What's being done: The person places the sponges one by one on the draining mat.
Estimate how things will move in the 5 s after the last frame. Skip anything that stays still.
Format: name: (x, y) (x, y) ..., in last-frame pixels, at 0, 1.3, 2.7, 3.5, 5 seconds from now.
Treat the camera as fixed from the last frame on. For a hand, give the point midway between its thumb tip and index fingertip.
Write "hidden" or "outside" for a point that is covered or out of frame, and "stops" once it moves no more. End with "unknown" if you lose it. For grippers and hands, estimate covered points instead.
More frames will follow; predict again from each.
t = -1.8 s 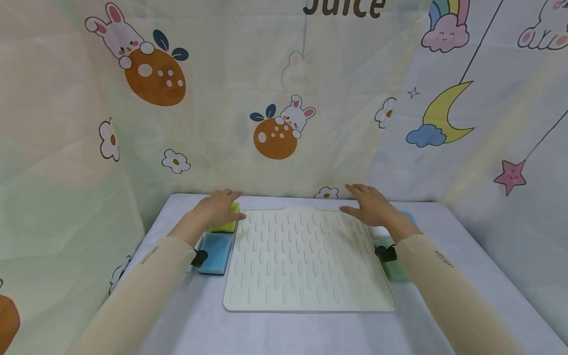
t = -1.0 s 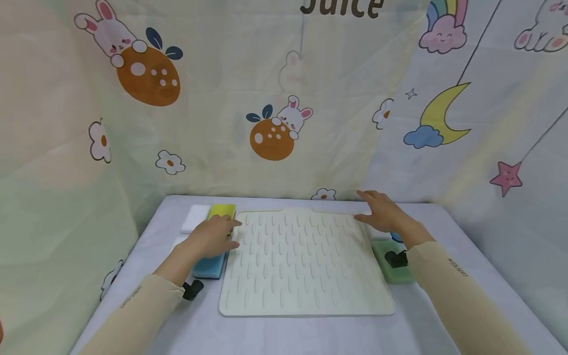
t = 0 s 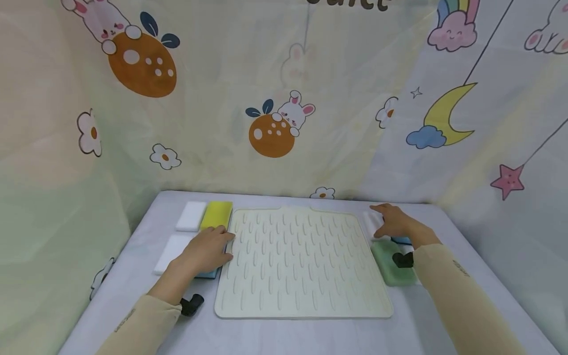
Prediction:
white sponge: (375, 223) (371, 223) (361, 222) (354, 225) (346, 226)
right hand: (375, 222) (374, 225) (363, 222) (353, 225) (344, 227)

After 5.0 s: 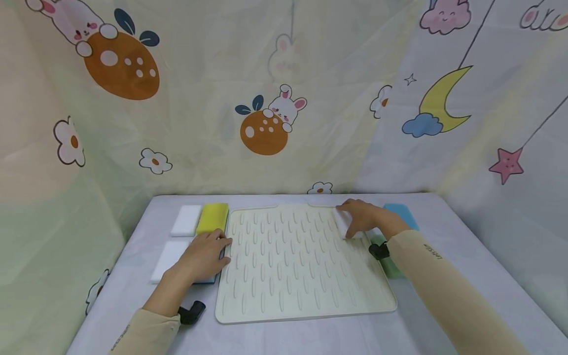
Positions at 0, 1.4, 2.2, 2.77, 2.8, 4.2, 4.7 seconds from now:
right hand: (343, 222) (352, 223) (371, 233) (381, 246) (382, 246) (384, 260) (383, 258)

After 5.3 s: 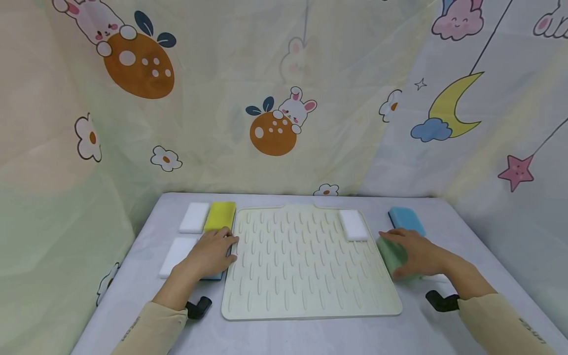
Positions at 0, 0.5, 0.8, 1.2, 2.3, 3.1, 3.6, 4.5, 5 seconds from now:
green sponge: (395, 257) (391, 257) (387, 257) (383, 259) (371, 263) stops
right hand: (388, 257) (384, 256) (379, 257) (375, 258) (362, 261) (357, 262) (356, 263) (358, 263) (365, 258)

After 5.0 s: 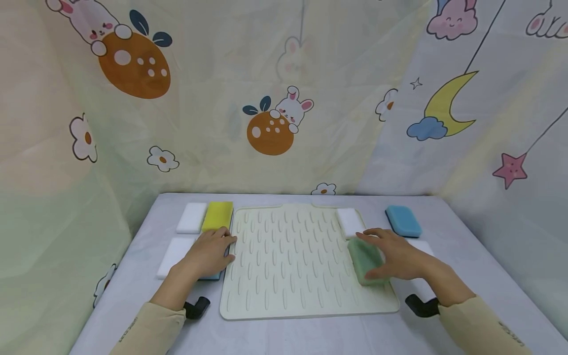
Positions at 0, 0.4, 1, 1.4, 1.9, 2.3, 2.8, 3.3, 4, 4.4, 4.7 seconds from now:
right hand: (363, 257) (367, 253) (377, 247) (389, 245) (401, 250) (407, 254) (417, 256) (416, 258) (416, 259) (415, 257) (411, 254)

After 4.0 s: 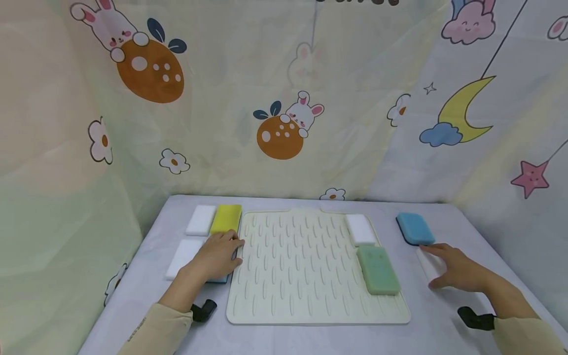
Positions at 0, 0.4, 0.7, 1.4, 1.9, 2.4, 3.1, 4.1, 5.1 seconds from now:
white sponge: (432, 264) (432, 265) (429, 262) (420, 255) (411, 245) (398, 239) (377, 230) (355, 226) (338, 224)
right hand: (429, 268) (427, 266) (423, 263) (413, 254) (402, 246) (390, 240) (370, 230) (348, 226) (333, 224)

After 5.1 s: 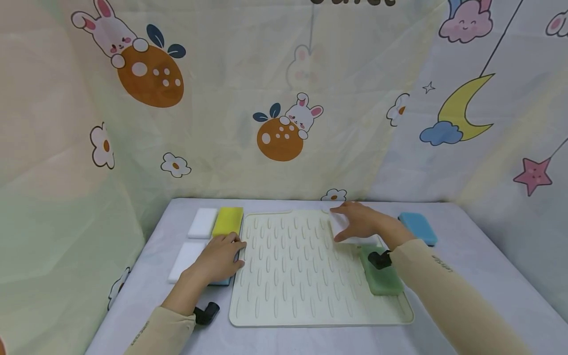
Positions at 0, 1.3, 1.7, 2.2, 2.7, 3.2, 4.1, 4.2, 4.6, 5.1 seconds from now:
right hand: (335, 225) (326, 229) (326, 230) (327, 228) (335, 225) (352, 222) (382, 219) (385, 219) (393, 219) (405, 223)

